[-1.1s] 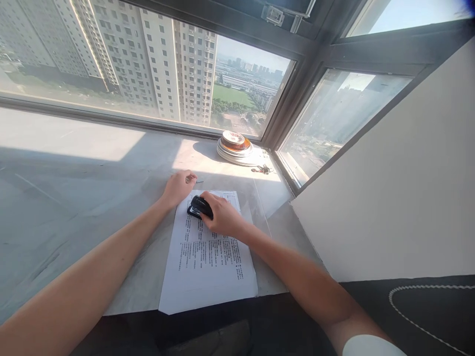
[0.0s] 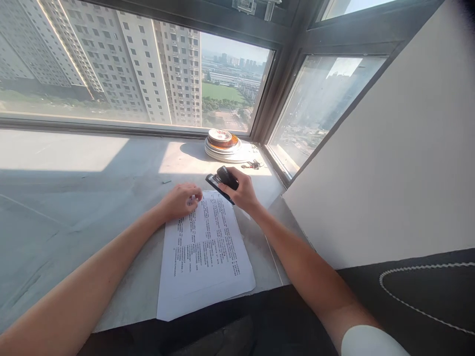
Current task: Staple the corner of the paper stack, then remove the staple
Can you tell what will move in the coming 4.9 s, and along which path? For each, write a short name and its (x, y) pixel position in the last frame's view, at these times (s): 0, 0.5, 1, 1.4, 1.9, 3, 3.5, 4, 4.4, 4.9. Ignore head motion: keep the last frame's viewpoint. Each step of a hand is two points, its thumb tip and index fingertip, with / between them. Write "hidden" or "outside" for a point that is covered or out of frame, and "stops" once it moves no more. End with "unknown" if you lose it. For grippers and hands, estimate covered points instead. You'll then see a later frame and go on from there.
black stapler: (223, 182) (192, 216) (194, 218) (196, 212) (204, 183) (208, 208) stops
stack of printed paper: (206, 251) (211, 242) stops
short block of staples: hidden hidden hidden hidden hidden (207, 186) (231, 172) (238, 175) (243, 178) (243, 178)
left hand: (196, 201)/(200, 203) (196, 191)/(196, 191) (192, 190)/(195, 190) (191, 185)/(190, 184) (195, 178)/(200, 179) (197, 186)/(204, 191) (169, 176)/(175, 169) (166, 183)/(169, 183) (182, 189)/(183, 191) (180, 213)/(183, 214)
right hand: (219, 182)/(220, 176) (189, 218)/(185, 214) (203, 193)/(202, 201) (199, 219)/(188, 210) (214, 189)/(197, 188) (200, 187)/(211, 191) (232, 174)/(230, 174) (241, 179)/(235, 180) (204, 214)/(197, 200) (203, 214)/(198, 205)

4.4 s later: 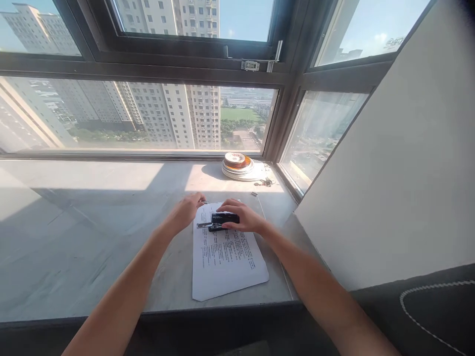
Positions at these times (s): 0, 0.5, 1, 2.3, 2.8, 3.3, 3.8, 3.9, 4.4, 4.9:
black stapler: (223, 222) (222, 223) (222, 221) (216, 237) (221, 218) (245, 190) (248, 193) (247, 194) (249, 193) (229, 210)
left hand: (204, 205)/(205, 207) (202, 225)/(204, 227) (204, 227)/(205, 224) (211, 240)/(209, 233) (202, 220)/(201, 223) (209, 205)/(209, 207) (217, 206)/(217, 206) (217, 206)/(217, 207) (217, 205)/(218, 209) (208, 196)/(210, 197)
right hand: (222, 227)/(216, 215) (221, 227)/(217, 219) (221, 226)/(218, 219) (217, 247)/(212, 237) (219, 224)/(218, 215) (249, 192)/(245, 185) (248, 194)/(244, 186) (248, 195)/(243, 186) (247, 194)/(246, 185) (226, 209)/(224, 201)

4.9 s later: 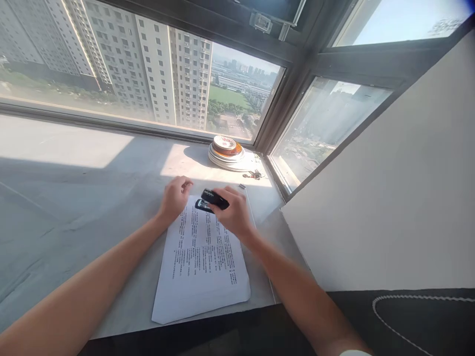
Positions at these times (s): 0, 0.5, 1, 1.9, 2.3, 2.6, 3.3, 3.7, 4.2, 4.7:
black stapler: (212, 202) (227, 218) (199, 222) (199, 222) (199, 222) (199, 222) (232, 187) (239, 187) (237, 190) (238, 192)
stack of printed paper: (202, 259) (202, 259) (235, 248) (159, 261) (203, 258) (204, 259) (205, 261) (209, 264) (213, 262) (208, 270)
short block of staples: (242, 187) (242, 187) (216, 184) (164, 178) stops
left hand: (189, 184)/(191, 186) (168, 176)/(172, 176) (117, 167)/(113, 169) (21, 172)/(25, 180) (148, 171)/(147, 175) (194, 190)/(196, 194) (201, 199)/(207, 197) (210, 206)/(207, 201) (209, 200)/(211, 200) (211, 203)/(216, 203)
right hand: (210, 202)/(209, 193) (226, 212)/(230, 210) (226, 198)/(234, 183) (163, 194)/(168, 175) (208, 197)/(210, 182) (212, 191)/(206, 185) (232, 188)/(231, 181) (241, 189)/(237, 182) (237, 193)/(231, 185) (238, 194)/(232, 188)

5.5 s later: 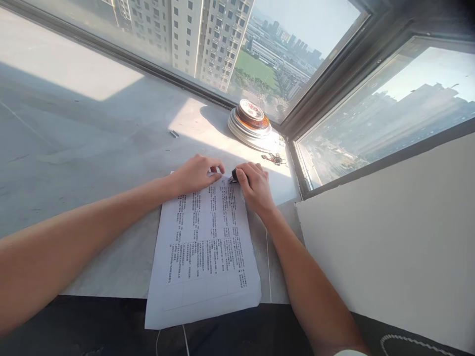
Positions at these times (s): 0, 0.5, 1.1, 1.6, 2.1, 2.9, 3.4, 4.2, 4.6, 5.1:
black stapler: (237, 176) (236, 176) (242, 178) (237, 177) (234, 175) (233, 176) (232, 177) (230, 177) (227, 176) (250, 172)
right hand: (237, 169)/(234, 178) (238, 167)/(234, 176) (247, 164)/(247, 184) (242, 165)/(238, 180) (239, 166)/(234, 178) (239, 166)/(234, 178) (237, 167)/(234, 180) (233, 169)/(231, 180) (228, 171)/(228, 181) (266, 159)/(257, 171)

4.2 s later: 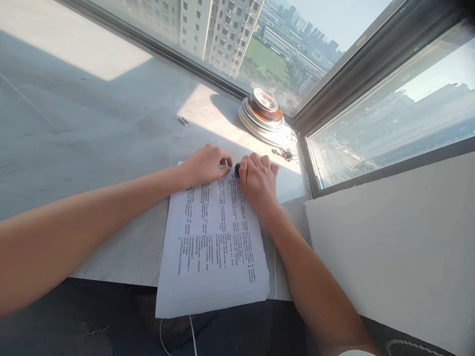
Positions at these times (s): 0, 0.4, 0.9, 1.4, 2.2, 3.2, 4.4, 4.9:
black stapler: (238, 170) (235, 169) (262, 166) (266, 164) (265, 163) (269, 164) (262, 158) (258, 159)
left hand: (229, 169)/(232, 170) (228, 168)/(231, 169) (229, 168)/(229, 170) (227, 166)/(230, 164) (222, 168)/(229, 177) (226, 171)/(233, 171) (222, 143)/(227, 143) (207, 133)/(214, 138)
right hand: (243, 161)/(240, 173) (238, 163)/(236, 174) (278, 153)/(266, 165) (280, 153)/(269, 164) (279, 153)/(269, 165) (273, 149)/(271, 159) (257, 161)/(261, 152) (253, 162)/(256, 152)

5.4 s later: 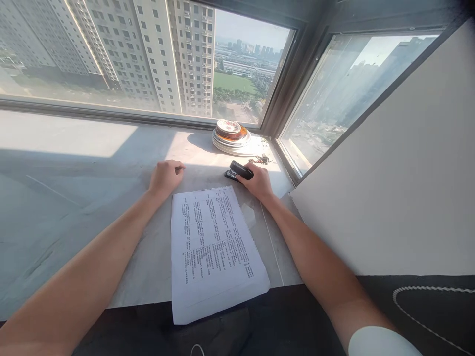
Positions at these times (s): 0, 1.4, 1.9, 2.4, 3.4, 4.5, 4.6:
black stapler: (239, 172) (252, 169) (253, 170) (253, 175) (253, 175) (201, 203) (200, 203)
stack of printed paper: (214, 250) (214, 250) (214, 250) (212, 251) (216, 237) (209, 230) (209, 230)
left hand: (179, 171)/(185, 170) (174, 166)/(179, 165) (173, 170)/(176, 165) (174, 170)/(177, 166) (174, 168)/(178, 166) (197, 178)/(204, 181) (197, 178)/(204, 181)
right hand: (237, 175)/(243, 175) (251, 171)/(254, 170) (251, 171)/(255, 169) (175, 254)/(172, 241) (184, 225)/(182, 216) (201, 211)/(205, 206) (200, 201)/(203, 203)

